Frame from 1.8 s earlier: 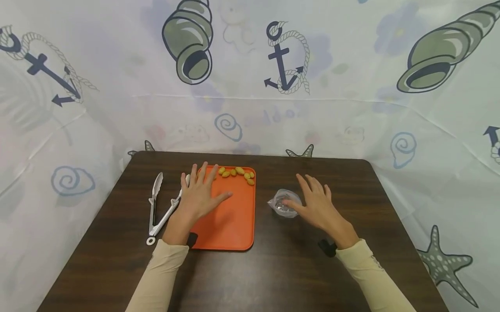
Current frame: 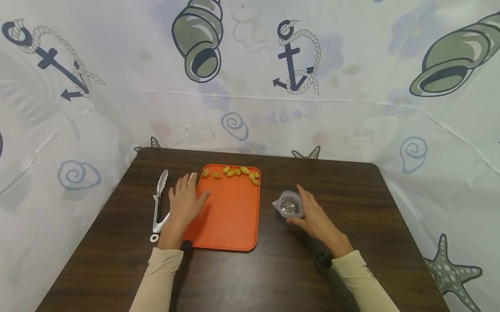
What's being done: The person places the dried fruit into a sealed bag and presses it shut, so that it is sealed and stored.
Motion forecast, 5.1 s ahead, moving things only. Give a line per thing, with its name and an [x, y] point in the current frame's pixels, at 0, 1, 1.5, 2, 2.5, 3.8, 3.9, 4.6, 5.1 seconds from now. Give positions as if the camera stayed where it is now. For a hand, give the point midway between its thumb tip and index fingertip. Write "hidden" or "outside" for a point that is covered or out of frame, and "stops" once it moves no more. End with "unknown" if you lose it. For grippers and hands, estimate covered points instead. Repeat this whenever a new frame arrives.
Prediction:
white and metal tongs: [162, 205] [162, 205] [162, 205] [170, 200] [171, 200] [176, 195] [176, 195] [184, 196] [187, 196]
left hand: [196, 182] [174, 192] [165, 196] [158, 204] [160, 206] [166, 199] [167, 199] [176, 199] [179, 200]

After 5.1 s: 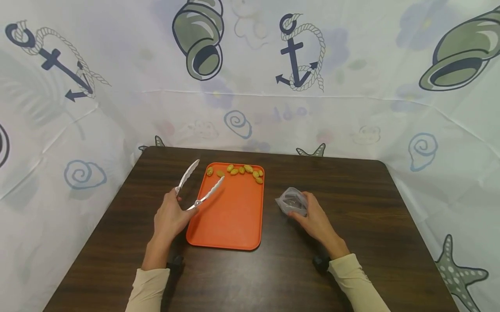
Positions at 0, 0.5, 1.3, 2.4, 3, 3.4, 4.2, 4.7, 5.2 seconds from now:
white and metal tongs: [188, 196] [190, 196] [191, 196] [200, 195] [204, 190] [204, 190] [202, 190] [206, 192] [211, 196]
yellow-brown dried fruit: [220, 173] [220, 173] [220, 173] [220, 173] [220, 173] [220, 173] [219, 172] [225, 171] [231, 175]
left hand: [182, 199] [184, 200] [184, 199] [192, 198] [196, 192] [195, 193] [194, 195] [197, 197] [204, 203]

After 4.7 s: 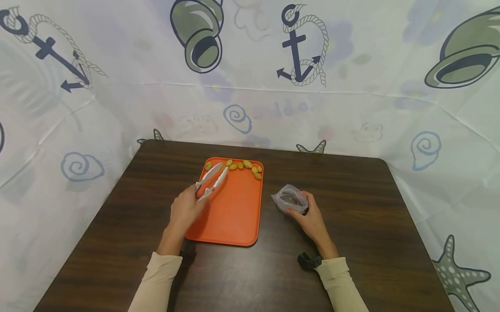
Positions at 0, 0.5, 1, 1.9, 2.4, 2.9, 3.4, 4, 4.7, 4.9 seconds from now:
white and metal tongs: [204, 188] [209, 192] [209, 193] [219, 199] [227, 202] [235, 203] [247, 201] [257, 200] stops
yellow-brown dried fruit: [223, 167] [229, 171] [230, 172] [245, 176] [257, 182] [267, 187] [280, 187] [289, 189] [286, 198] [286, 198]
left hand: [195, 192] [202, 199] [202, 201] [212, 207] [220, 210] [228, 212] [240, 209] [250, 204] stops

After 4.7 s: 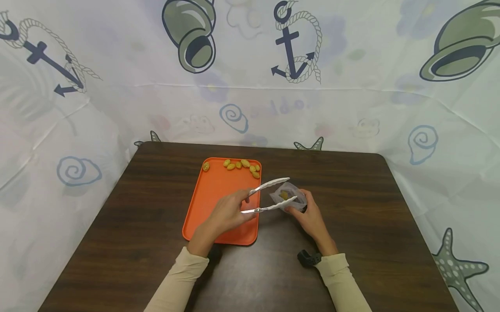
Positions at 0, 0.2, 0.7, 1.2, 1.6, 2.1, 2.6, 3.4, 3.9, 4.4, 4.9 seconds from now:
white and metal tongs: [256, 201] [254, 201] [245, 198] [240, 195] [236, 193] [230, 191] [228, 190] stops
left hand: [248, 205] [246, 205] [237, 206] [234, 202] [230, 199] [224, 197] [221, 196] stops

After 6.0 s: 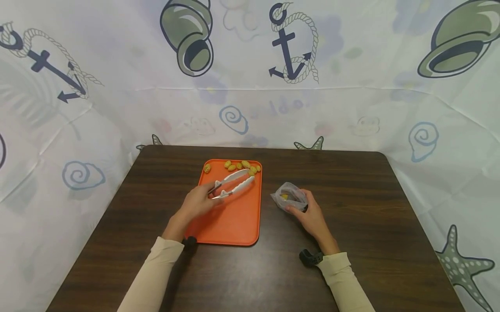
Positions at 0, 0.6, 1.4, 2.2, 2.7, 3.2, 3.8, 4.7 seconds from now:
white and metal tongs: [222, 188] [223, 187] [232, 190] [242, 193] [250, 196] [254, 198] [253, 199] [237, 189]
yellow-brown dried fruit: [252, 172] [253, 168] [266, 173] [277, 177] [285, 183] [290, 187] [291, 192] [293, 200]
left hand: [215, 195] [216, 196] [225, 198] [235, 201] [241, 205] [245, 207] [245, 206] [231, 197]

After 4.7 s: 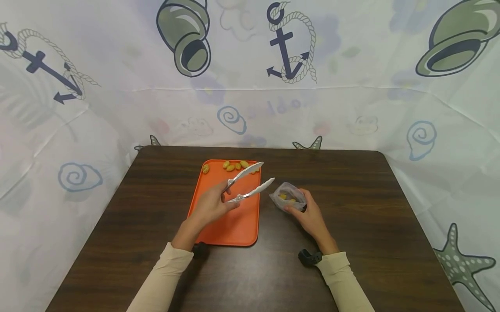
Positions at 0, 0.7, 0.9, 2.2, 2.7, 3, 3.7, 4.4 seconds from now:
white and metal tongs: [236, 190] [230, 185] [230, 185] [231, 183] [233, 184] [231, 183] [230, 183] [226, 187]
left hand: [230, 197] [224, 193] [224, 193] [223, 189] [225, 190] [224, 190] [224, 192] [218, 194]

